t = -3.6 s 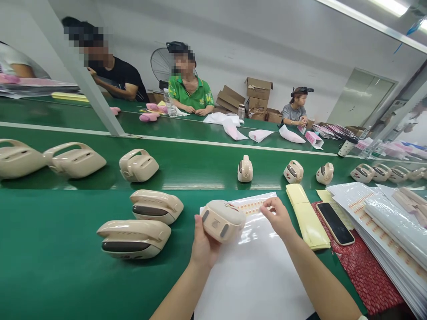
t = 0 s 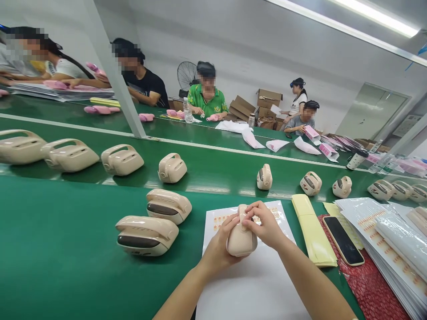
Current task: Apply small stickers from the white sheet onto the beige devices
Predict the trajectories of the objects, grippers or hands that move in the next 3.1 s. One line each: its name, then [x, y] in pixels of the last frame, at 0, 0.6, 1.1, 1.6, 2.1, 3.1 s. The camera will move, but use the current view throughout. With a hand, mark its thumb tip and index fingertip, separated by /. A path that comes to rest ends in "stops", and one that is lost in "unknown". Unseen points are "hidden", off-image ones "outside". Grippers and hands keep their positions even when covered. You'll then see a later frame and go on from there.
beige device with handle: [242, 234] [246, 237] [242, 188] [243, 176] stops
beige device with handle: [264, 178] [264, 178] [264, 178] [272, 178] [250, 198] [185, 248]
left hand: [245, 251]/[241, 219] [246, 254]/[245, 225] [245, 246]/[247, 231] [246, 251]/[249, 240] [256, 262]/[268, 266] [251, 273]/[260, 267]
right hand: [242, 222]/[246, 225] [248, 217]/[249, 204] [247, 181]/[253, 183] [261, 171]/[265, 166] [258, 195]/[255, 188] [304, 247]/[312, 231]

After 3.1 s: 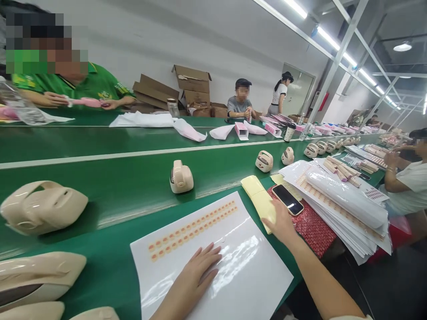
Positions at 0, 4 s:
yellow backing paper strip: [260, 201] [400, 260]
rolled white sheet bundle: [344, 196] [325, 191]
left hand: [215, 272]/[225, 259] [301, 173]/[304, 172]
right hand: [261, 220]/[264, 203] outside

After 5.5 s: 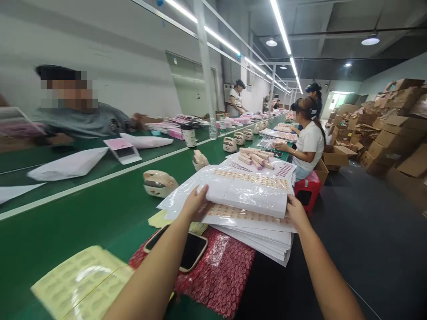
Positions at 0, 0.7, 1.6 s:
rolled white sheet bundle: [246, 192] [259, 187] [259, 187]
left hand: [211, 183]/[211, 182] outside outside
right hand: [282, 200]/[280, 197] [171, 302]/[164, 303] outside

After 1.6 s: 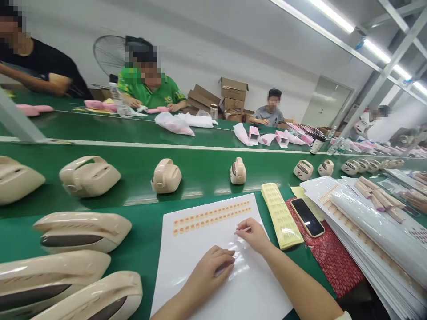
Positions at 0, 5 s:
beige device with handle: [304, 170] [218, 221]
left hand: [230, 266]/[236, 268] [198, 227]/[208, 213]

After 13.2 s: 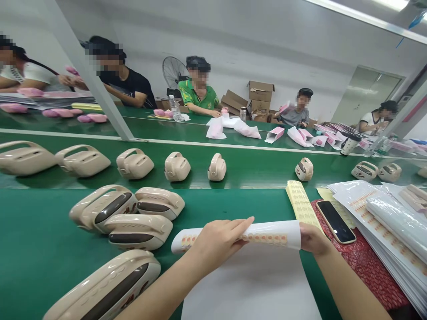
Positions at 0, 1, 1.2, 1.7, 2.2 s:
left hand: [242, 232]/[253, 221] [259, 234]/[261, 236] [253, 235]/[256, 225] [257, 226]/[255, 232] [245, 222]/[245, 229]

